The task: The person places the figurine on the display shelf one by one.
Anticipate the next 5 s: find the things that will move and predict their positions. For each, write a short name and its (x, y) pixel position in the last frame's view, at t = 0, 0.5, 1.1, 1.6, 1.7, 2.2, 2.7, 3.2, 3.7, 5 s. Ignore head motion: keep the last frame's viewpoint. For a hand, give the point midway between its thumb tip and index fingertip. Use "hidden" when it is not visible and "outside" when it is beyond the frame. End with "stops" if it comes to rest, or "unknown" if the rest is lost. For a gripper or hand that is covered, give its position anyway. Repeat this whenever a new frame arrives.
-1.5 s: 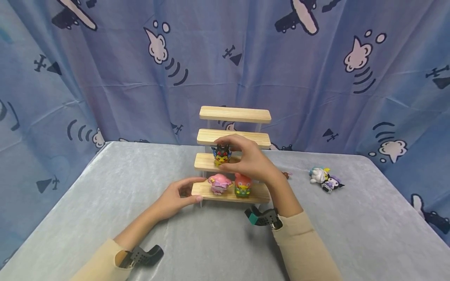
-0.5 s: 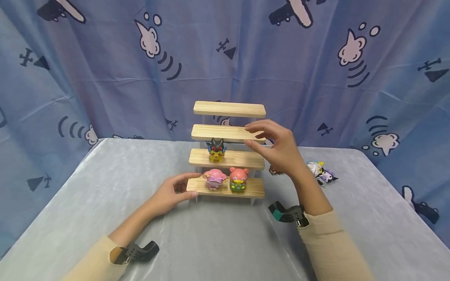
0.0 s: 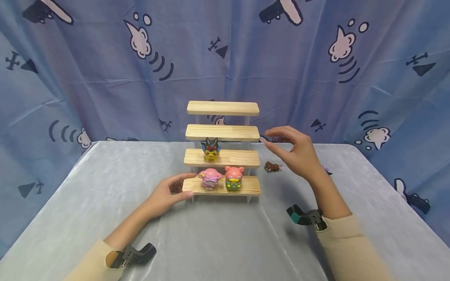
yellow figurine with white hood: (307, 166) (307, 166) (307, 166) (307, 166) (307, 166) (309, 164) (308, 165) (300, 164) (285, 166) (282, 163)
right hand: (273, 140) (289, 145) (310, 144) (311, 152) (311, 154) (308, 161) (307, 163) (299, 162) (289, 160) (286, 163)

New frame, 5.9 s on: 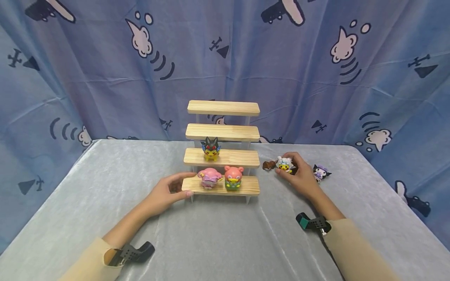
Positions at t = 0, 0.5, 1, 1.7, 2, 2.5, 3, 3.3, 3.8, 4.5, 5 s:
yellow figurine with white hood: (285, 165) (287, 165) (286, 164) (289, 155) (283, 152) (269, 139) (248, 136) (243, 138) (236, 147) stops
right hand: (287, 164) (287, 161) (287, 163) (289, 152) (283, 150) (269, 138) (247, 136) (244, 138) (236, 149) (237, 147) (242, 146)

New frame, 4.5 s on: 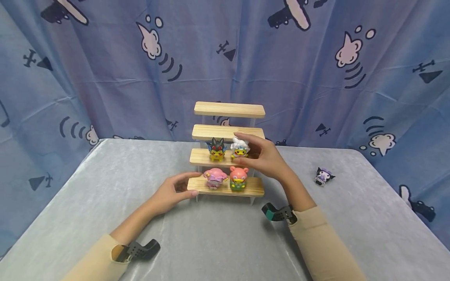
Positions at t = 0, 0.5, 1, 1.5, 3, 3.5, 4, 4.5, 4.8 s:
right hand: (243, 148) (248, 147) (261, 139) (282, 143) (334, 159) (331, 165) (324, 171) (322, 170) (321, 170)

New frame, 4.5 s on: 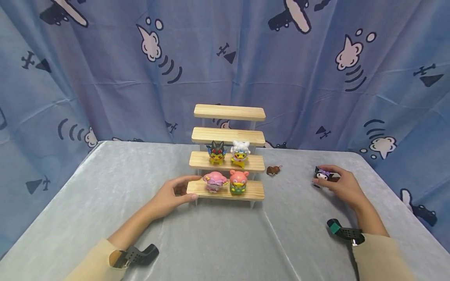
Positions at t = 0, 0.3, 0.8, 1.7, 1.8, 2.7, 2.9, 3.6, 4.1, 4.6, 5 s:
black and purple Kuromi figurine: (323, 176) (320, 174) (317, 173) (320, 170) (321, 167) (299, 134) (286, 127) (252, 116) (233, 119) (222, 125) (222, 125)
right hand: (322, 173) (321, 173) (318, 172) (321, 169) (321, 165) (299, 135) (286, 128) (255, 117) (235, 120) (225, 127) (225, 127)

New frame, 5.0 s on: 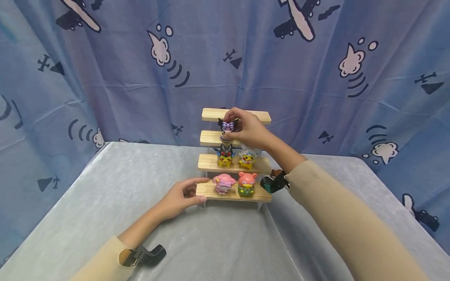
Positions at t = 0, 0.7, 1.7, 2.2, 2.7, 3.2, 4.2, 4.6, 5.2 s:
right hand: (231, 130) (240, 116) (287, 128) (283, 151) (279, 169) (279, 173) (282, 163) stops

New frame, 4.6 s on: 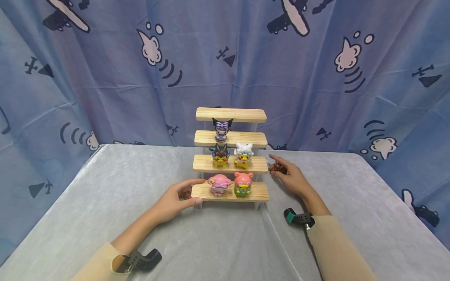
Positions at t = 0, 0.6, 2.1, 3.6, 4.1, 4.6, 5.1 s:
small brown figurine: (275, 167) (276, 165) (277, 157) (266, 137) (263, 138) (258, 135) (247, 132)
right hand: (277, 163) (279, 165) (277, 156) (271, 139) (268, 137) (264, 135) (253, 133)

